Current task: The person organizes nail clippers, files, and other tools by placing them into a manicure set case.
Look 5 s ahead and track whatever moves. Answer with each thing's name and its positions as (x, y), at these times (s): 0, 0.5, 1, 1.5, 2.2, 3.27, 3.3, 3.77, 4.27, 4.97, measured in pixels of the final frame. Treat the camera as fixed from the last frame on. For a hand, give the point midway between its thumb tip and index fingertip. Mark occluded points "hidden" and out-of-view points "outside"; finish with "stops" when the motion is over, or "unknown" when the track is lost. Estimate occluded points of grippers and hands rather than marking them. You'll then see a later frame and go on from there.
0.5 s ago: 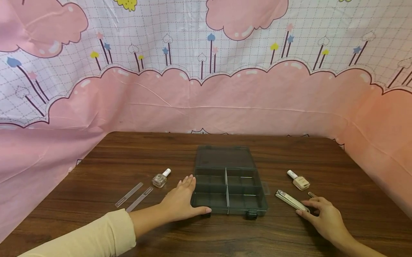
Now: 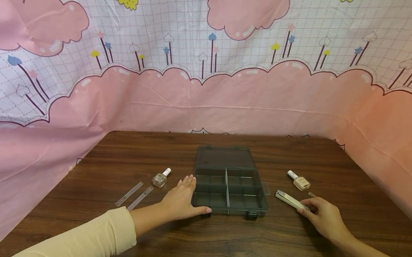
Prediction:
large silver nail clipper: (291, 201) (289, 198) (285, 188) (272, 176) (248, 173) (242, 178) stops
right hand: (300, 207) (299, 202) (296, 193) (282, 180) (258, 174) (250, 178) (250, 178) (250, 174) (263, 163) (294, 169)

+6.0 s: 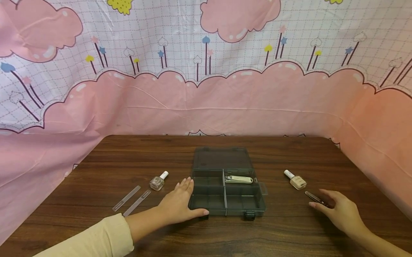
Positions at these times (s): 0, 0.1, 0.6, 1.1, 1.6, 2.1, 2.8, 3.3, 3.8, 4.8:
small slim metal nail clipper: (315, 198) (315, 198) (316, 199) (314, 199) (307, 198) (295, 188) (271, 180) (251, 176) (235, 182) (234, 183)
right hand: (315, 196) (316, 197) (319, 201) (319, 201) (314, 200) (303, 192) (278, 182) (258, 177) (242, 180) (241, 182)

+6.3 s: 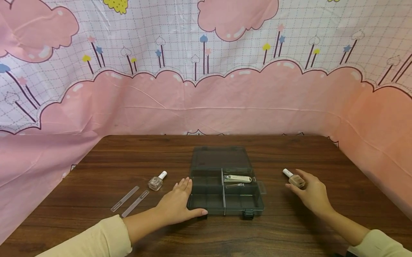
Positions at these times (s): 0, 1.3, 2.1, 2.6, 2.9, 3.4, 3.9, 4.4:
beige nail polish bottle: (295, 179) (294, 179) (292, 178) (284, 172) (276, 172) (259, 178) (247, 187) (241, 194)
right hand: (292, 176) (300, 180) (299, 180) (291, 174) (283, 173) (266, 178) (254, 186) (248, 193)

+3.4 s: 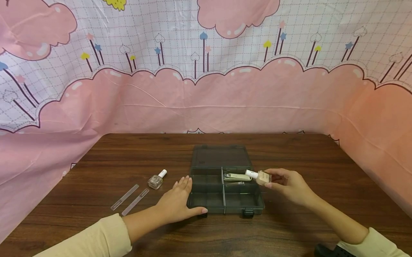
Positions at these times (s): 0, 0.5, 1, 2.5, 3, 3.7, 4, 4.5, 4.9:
beige nail polish bottle: (259, 177) (247, 186) (241, 193) (241, 198) stops
right hand: (267, 177) (254, 185) (248, 192) (247, 181) (250, 187) stops

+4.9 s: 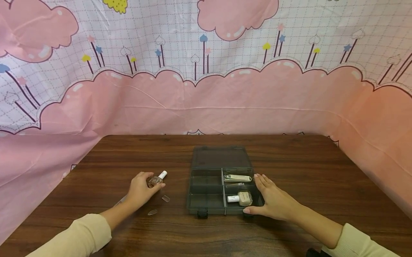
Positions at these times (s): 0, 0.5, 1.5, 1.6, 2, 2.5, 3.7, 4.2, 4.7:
clear nail polish bottle: (156, 180) (157, 181) (165, 176) (167, 176) (175, 177) (188, 178) (229, 195) (236, 197) (241, 202)
left hand: (163, 178) (159, 182) (165, 178) (167, 178) (174, 179) (187, 180) (227, 194) (236, 196) (241, 197)

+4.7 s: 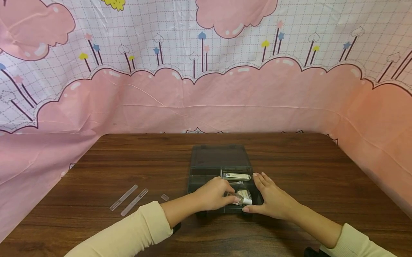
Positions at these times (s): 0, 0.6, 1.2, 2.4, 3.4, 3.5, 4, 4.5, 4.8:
left hand: (240, 196) (233, 203) (238, 194) (187, 186) (168, 195) (168, 195) (168, 197) (169, 196) (173, 195)

